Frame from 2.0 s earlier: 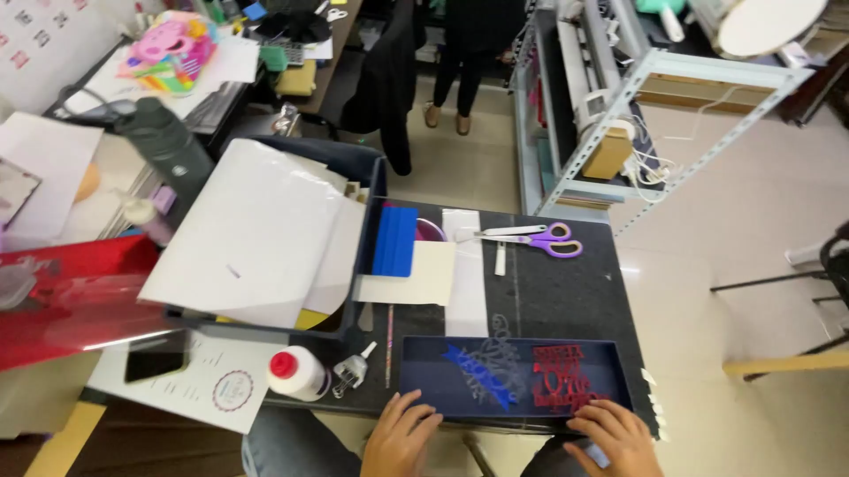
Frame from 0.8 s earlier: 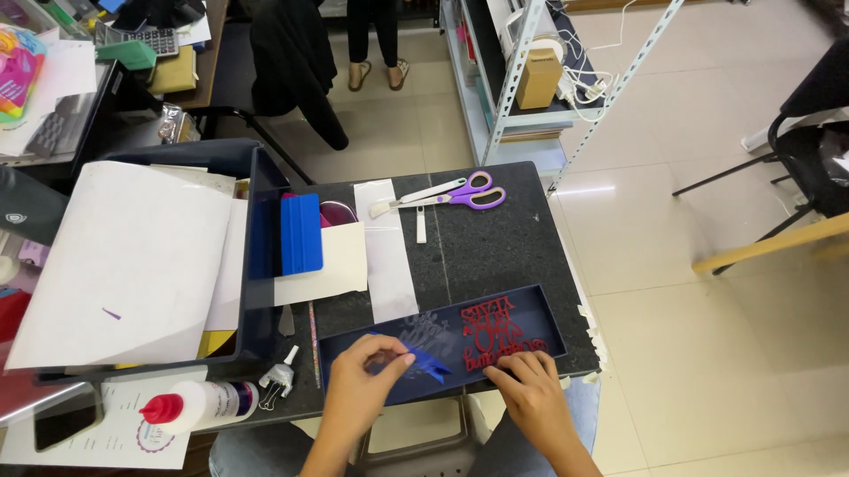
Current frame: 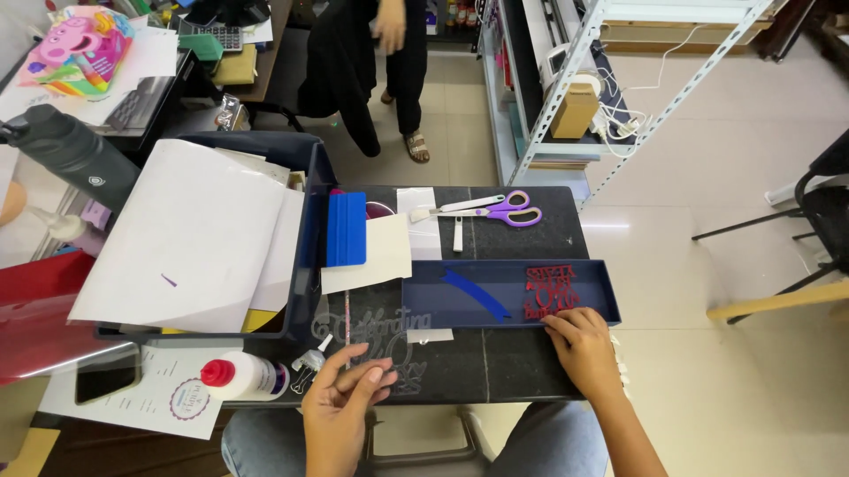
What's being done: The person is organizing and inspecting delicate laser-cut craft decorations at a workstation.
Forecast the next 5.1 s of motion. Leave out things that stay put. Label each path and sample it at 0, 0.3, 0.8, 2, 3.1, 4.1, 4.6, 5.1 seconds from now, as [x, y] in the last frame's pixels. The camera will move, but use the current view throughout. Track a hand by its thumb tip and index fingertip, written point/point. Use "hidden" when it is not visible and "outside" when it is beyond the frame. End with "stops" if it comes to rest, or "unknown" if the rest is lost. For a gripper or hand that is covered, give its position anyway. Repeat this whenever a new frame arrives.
clear lettering cutout: [375, 344] [417, 363] [439, 369] [404, 364] stops
red and white lettering cutout: [549, 291] [547, 290] [545, 287] [508, 353] outside outside outside outside
small glue tube with binder clips: [309, 363] [309, 363] [309, 363] [309, 363] [302, 373] [499, 440] outside [654, 428]
left hand: [376, 368]/[369, 348] [409, 386]/[404, 363] [440, 395]/[393, 352] [443, 407]/[399, 352] outside outside unknown
right hand: [548, 327]/[545, 319] [543, 307]/[556, 302] [545, 300]/[550, 292] [530, 356]/[531, 348] [323, 386]/[287, 363] [493, 457]/[481, 433] outside [687, 440]/[666, 416]

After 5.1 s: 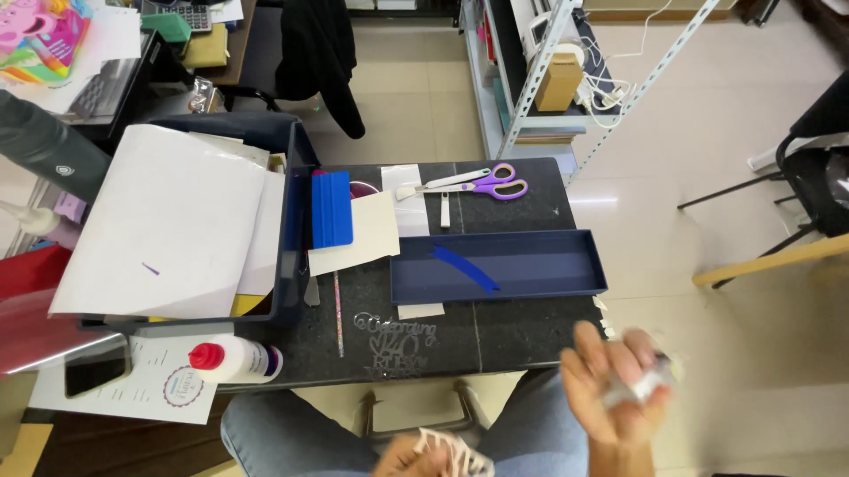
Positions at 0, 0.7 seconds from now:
red and white lettering cutout: [455, 454] [323, 343]
small glue tube with binder clips: [638, 382] [548, 328]
left hand: [450, 447]/[464, 466] [301, 336]/[323, 353]
right hand: [668, 389]/[648, 368] [566, 317]/[548, 314]

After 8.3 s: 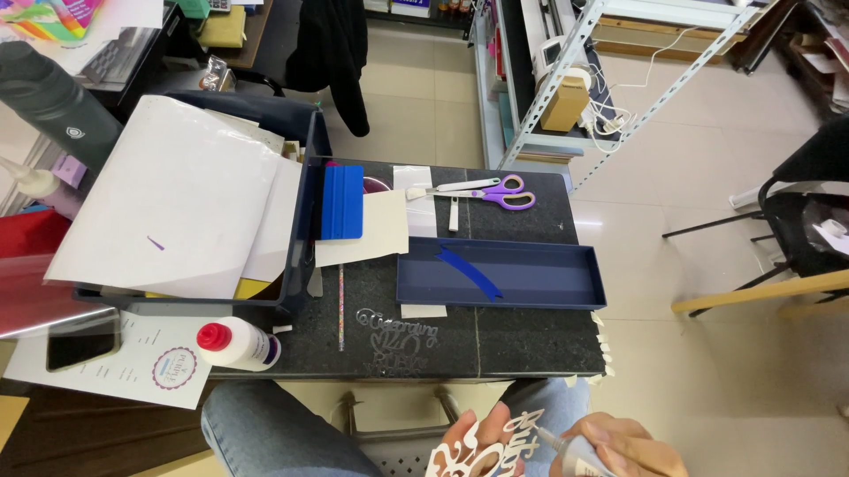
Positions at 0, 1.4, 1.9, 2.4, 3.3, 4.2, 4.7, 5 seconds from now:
small glue tube with binder clips: [576, 457] [558, 458] [593, 471] [574, 466] [566, 469] [564, 467] [554, 473] [546, 470]
right hand: [596, 445]/[572, 429] [582, 458]/[567, 426] outside/[609, 466] [595, 462]/[576, 441] [579, 462]/[559, 455] [579, 463]/[561, 442] outside/[564, 446] [564, 473]/[554, 444]

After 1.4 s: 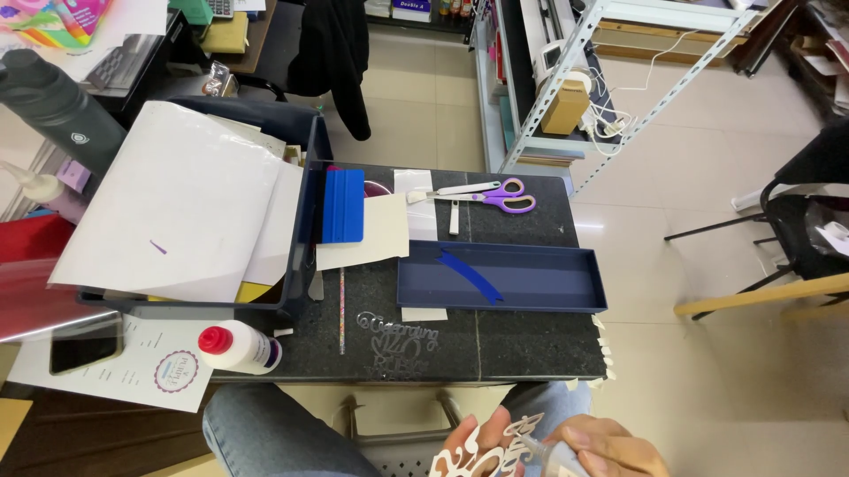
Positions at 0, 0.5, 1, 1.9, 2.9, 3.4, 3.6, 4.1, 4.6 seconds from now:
small glue tube with binder clips: [557, 460] [591, 473] [573, 468] [565, 471] [563, 469] [553, 475] [545, 473] [554, 472] [540, 476]
right hand: [581, 460]/[565, 428] outside/[606, 467] [595, 464]/[575, 443] [578, 464]/[558, 458] [579, 465]/[561, 444] outside/[562, 448] [563, 475]/[552, 446] [569, 472]/[555, 461] outside/[552, 456]

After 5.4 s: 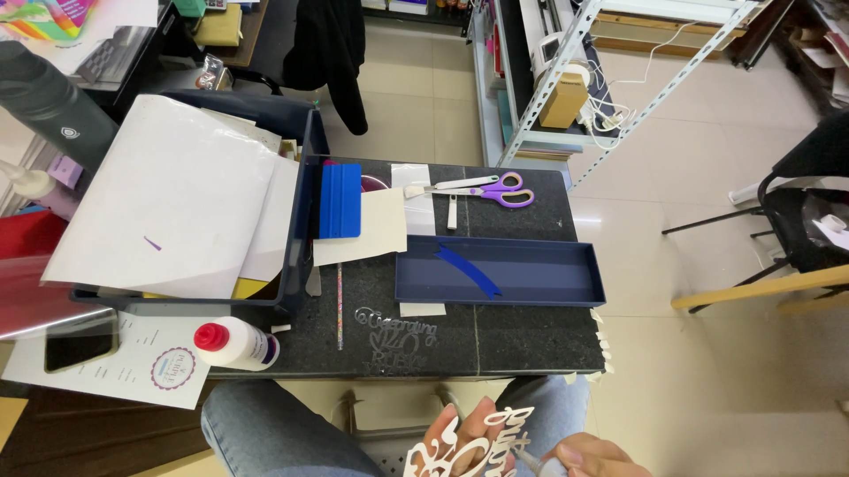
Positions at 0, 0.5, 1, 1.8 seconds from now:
small glue tube with binder clips: [548, 468] [564, 469] [568, 469] [561, 471]
right hand: [557, 466]/[547, 457] [574, 462]/[561, 468] [581, 467]/[566, 453] outside/[574, 445]

